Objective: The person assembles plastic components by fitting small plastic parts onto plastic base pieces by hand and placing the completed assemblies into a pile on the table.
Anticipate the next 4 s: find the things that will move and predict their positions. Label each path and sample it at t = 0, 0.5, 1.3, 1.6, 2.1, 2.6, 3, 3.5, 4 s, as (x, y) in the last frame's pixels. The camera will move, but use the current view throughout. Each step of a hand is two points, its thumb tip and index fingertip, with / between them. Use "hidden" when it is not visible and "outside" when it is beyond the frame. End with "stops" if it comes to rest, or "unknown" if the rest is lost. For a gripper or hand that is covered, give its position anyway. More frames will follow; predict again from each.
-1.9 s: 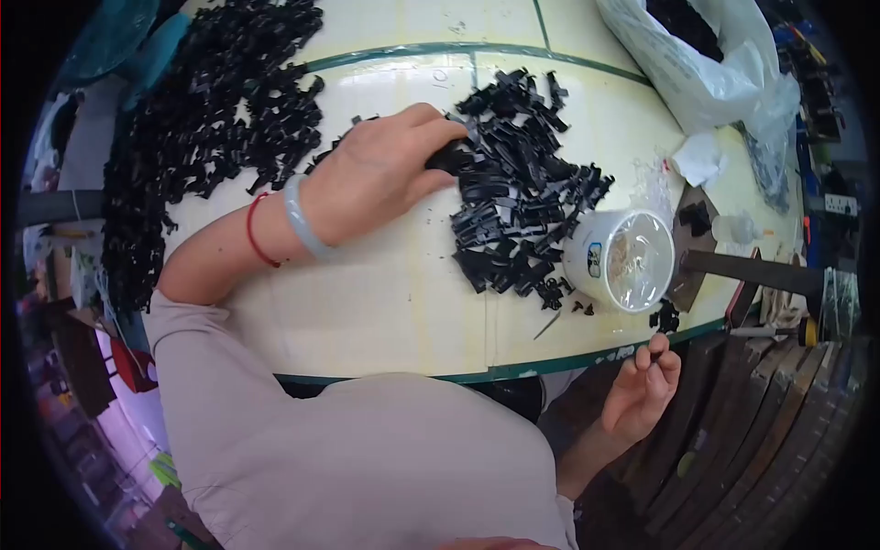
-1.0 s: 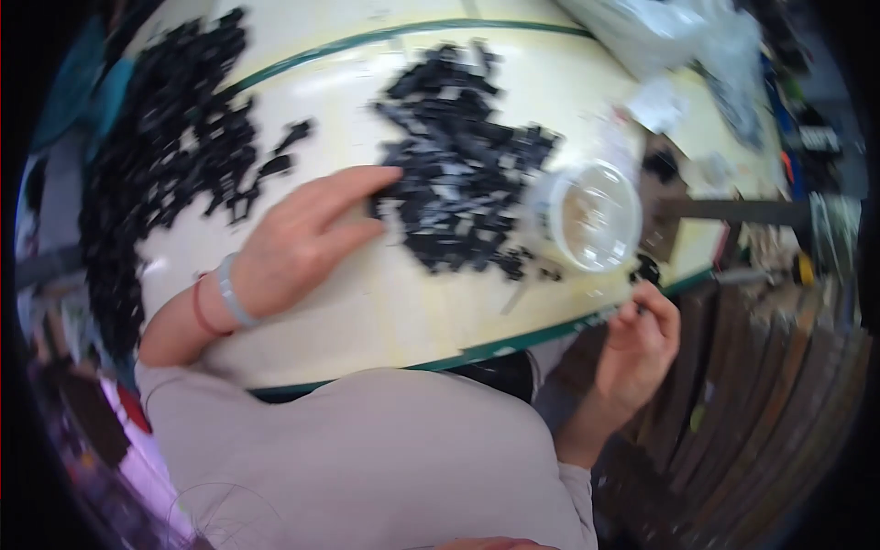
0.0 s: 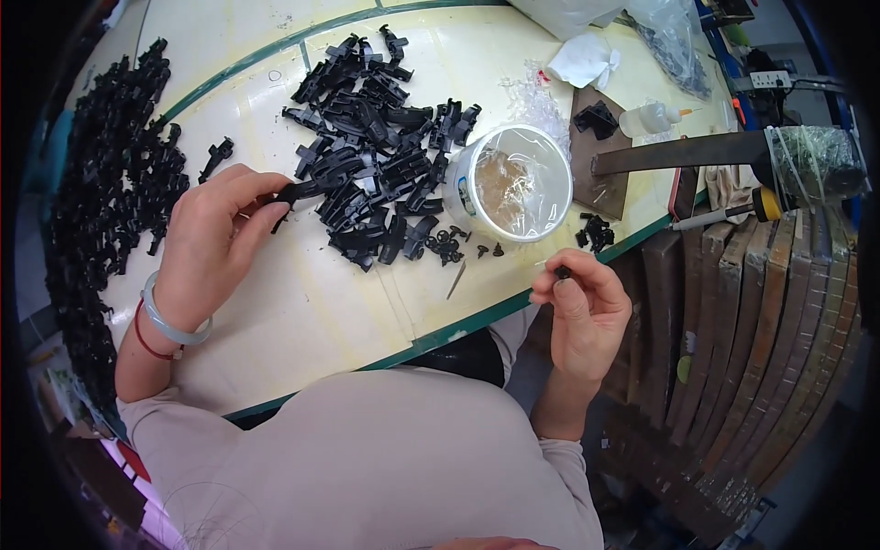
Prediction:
black plastic base piece: (293, 197) (312, 198) (352, 233) (369, 262) (365, 264) (353, 264) (255, 248) (196, 238) (196, 238)
black plastic base piece: hidden hidden hidden hidden hidden hidden (363, 253) (365, 259) (385, 297)
small black plastic part: (562, 274) (571, 236) (518, 212) (425, 247) (412, 246) (390, 242) hidden hidden hidden
left hand: (274, 213)/(281, 187) (301, 209)/(306, 188) (351, 239)/(379, 204) (370, 263)/(392, 239) (374, 269)/(395, 246) (361, 267)/(376, 240) (231, 248)/(233, 216) (351, 260)/(355, 238) (376, 311)/(381, 296)
right hand: (559, 288)/(563, 257) (569, 252)/(581, 230) (530, 226)/(526, 202) (426, 264)/(426, 238) (416, 256)/(416, 231) (398, 266)/(397, 237) (430, 278)/(433, 250) (458, 280)/(468, 263) (478, 291)/(482, 277)

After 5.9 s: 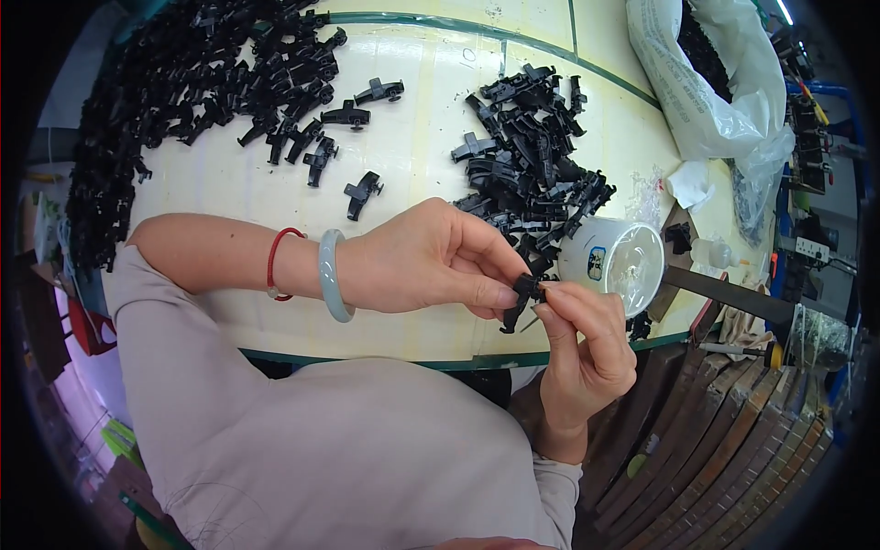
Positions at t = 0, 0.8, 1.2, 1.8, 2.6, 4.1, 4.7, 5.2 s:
black plastic base piece: (520, 301) (378, 209) (324, 175) stops
black plastic base piece: hidden (468, 264) (459, 268) (445, 274) (485, 304) (528, 289) (528, 304) (529, 304)
small black plastic part: hidden hidden hidden hidden (529, 327) (633, 268) (557, 300) (548, 297)
left hand: (504, 303)/(524, 288) (370, 224)/(389, 198) (441, 262)/(476, 249) (435, 288)/(455, 261) (495, 327)/(508, 307) (511, 291)/(523, 283) (519, 297)/(528, 294) (518, 297)/(525, 298)
right hand: (539, 305)/(550, 292) (543, 317)/(570, 294) (512, 329)/(514, 304) (516, 314)/(519, 295) (546, 319)/(528, 317) (629, 290)/(640, 274) (557, 313)/(573, 299) (550, 311)/(563, 293)

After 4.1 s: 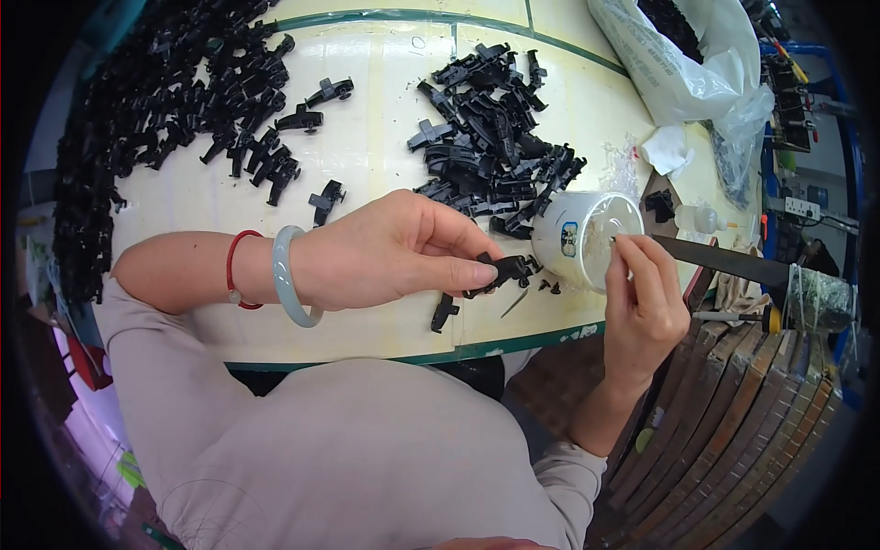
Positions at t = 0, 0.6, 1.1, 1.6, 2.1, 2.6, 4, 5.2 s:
black plastic base piece: (498, 272) (499, 288) (500, 288) (494, 283) (376, 232) (282, 192) stops
black plastic base piece: (444, 312) (444, 312) (444, 312) (444, 312) (444, 312) (450, 314) hidden (466, 293)
small black plastic part: (612, 241) (530, 281) (521, 279) (514, 280) hidden hidden hidden hidden
small black plastic part: hidden hidden hidden hidden hidden (524, 283) (487, 309) (572, 280)
left hand: (481, 276)/(495, 267) (490, 282)/(502, 278) (489, 282)/(499, 282) (482, 286)/(494, 277) (356, 235)/(367, 216) (439, 329)/(445, 290) (470, 309)/(480, 310) (465, 302)/(498, 288)
right hand: (611, 263)/(620, 246) (533, 294)/(546, 279) (525, 293)/(535, 273) (516, 297)/(528, 277) (542, 317)/(572, 292) (515, 294)/(533, 281) (482, 321)/(499, 302) (568, 295)/(582, 271)

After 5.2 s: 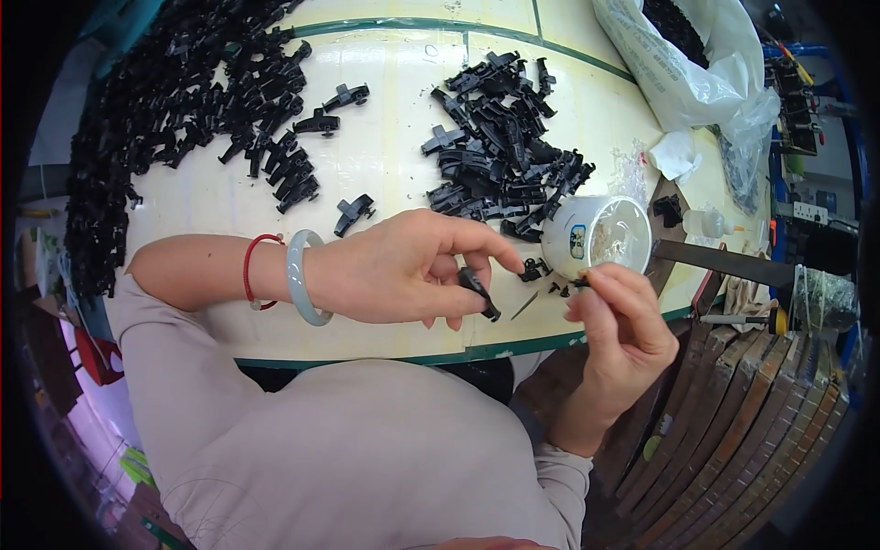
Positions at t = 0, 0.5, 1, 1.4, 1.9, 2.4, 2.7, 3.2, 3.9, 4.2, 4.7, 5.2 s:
black plastic base piece: (477, 293) (496, 294) (501, 286) (496, 289) (389, 235) (301, 190) stops
black plastic base piece: (479, 267) (479, 267) (479, 267) (479, 267) (479, 267) (479, 267) (479, 271) (480, 279) (480, 290) (501, 284) (524, 291) (529, 293)
small black plastic part: (580, 282) (536, 278) (521, 277) (514, 280) hidden hidden hidden hidden hidden hidden hidden hidden
small black plastic part: hidden hidden hidden hidden (567, 292) (555, 297) (576, 332) (520, 323) (607, 291) (601, 290) (589, 287) (549, 283)
left hand: (476, 303)/(509, 290) (493, 280)/(516, 267) (489, 278)/(513, 262) (487, 284)/(510, 265) (344, 211)/(356, 191) (456, 277)/(499, 263) (457, 296)/(478, 288) (500, 336)/(502, 318) (507, 312)/(515, 298) (513, 305)/(515, 289) (512, 296)/(536, 273) (519, 291)/(535, 281)
right hand: (576, 297)/(590, 273) (536, 292)/(548, 271) (522, 293)/(535, 274) (514, 294)/(525, 273) (637, 316)/(654, 298) (558, 305)/(566, 296) (572, 335)/(576, 324) (533, 324)/(520, 317) (594, 302)/(612, 286) (620, 265)/(628, 245) (589, 298)/(602, 281) (549, 296)/(559, 278)

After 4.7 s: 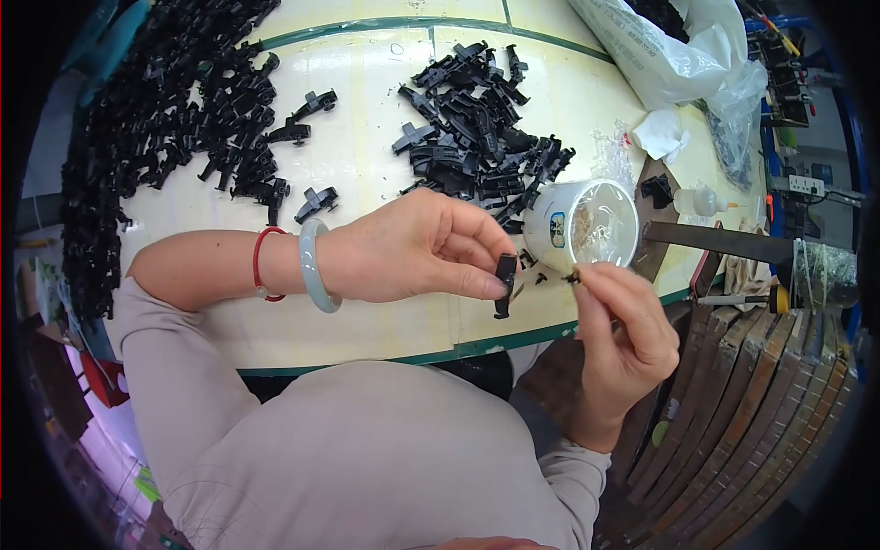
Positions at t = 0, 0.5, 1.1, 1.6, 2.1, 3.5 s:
black plastic base piece: (316, 203) (316, 203) (316, 203) (310, 198) (300, 193) hidden
small black plastic part: (572, 276) (529, 275) (516, 277) hidden hidden hidden
small black plastic part: (540, 278) (540, 278) (540, 278) (540, 278) hidden (531, 321)
left hand: (493, 291)/(518, 265) (499, 286)/(517, 273) (491, 293)/(510, 274) (297, 216)/(304, 184) (409, 246)/(421, 222) (224, 221)/(244, 183)
right hand: (575, 288)/(586, 269) (532, 289)/(540, 269) (523, 291)/(535, 268) (538, 294)/(553, 282) (539, 321)/(550, 309) (537, 325)/(540, 308)

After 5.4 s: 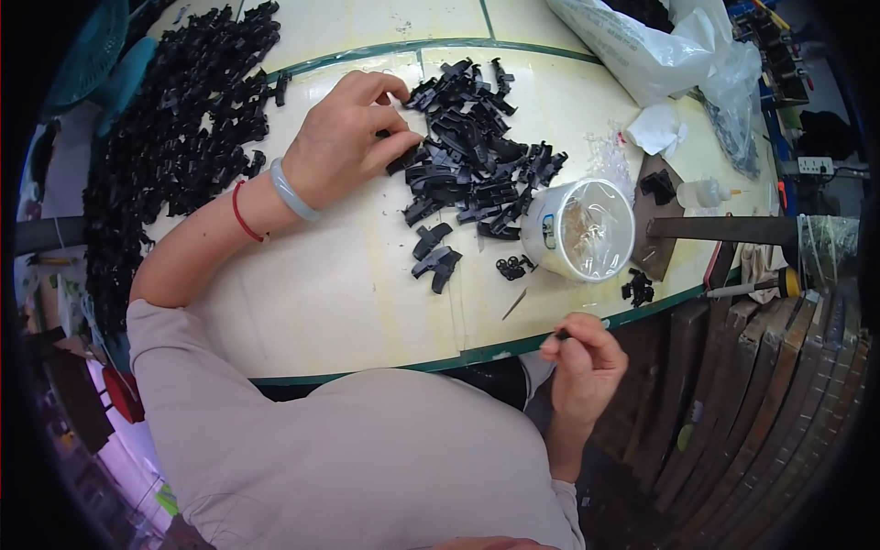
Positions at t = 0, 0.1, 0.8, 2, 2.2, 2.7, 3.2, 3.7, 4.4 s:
black plastic base piece: (397, 153) (400, 156) (458, 201) (485, 291) (494, 276) (349, 152) (342, 151) stops
small black plastic part: (562, 334) (580, 333) (601, 230) (499, 281) (510, 265) hidden hidden hidden hidden
small black plastic part: hidden hidden hidden hidden hidden hidden (476, 291) (497, 305) (520, 320)
left hand: (411, 138)/(400, 130) (409, 142)/(398, 134) (436, 212)/(453, 196) (475, 286)/(491, 272) (481, 272)/(499, 253) (338, 146)/(342, 133) (424, 277)/(439, 254) (428, 278)/(437, 239) (422, 245)/(437, 200)
right hand: (566, 344)/(570, 328) (580, 342)/(586, 327) (612, 247)/(613, 230) (504, 297)/(507, 279) (508, 282)/(514, 262) (506, 288)/(514, 271) (494, 309)/(498, 295) (500, 313)/(506, 304) (518, 333)/(520, 307)

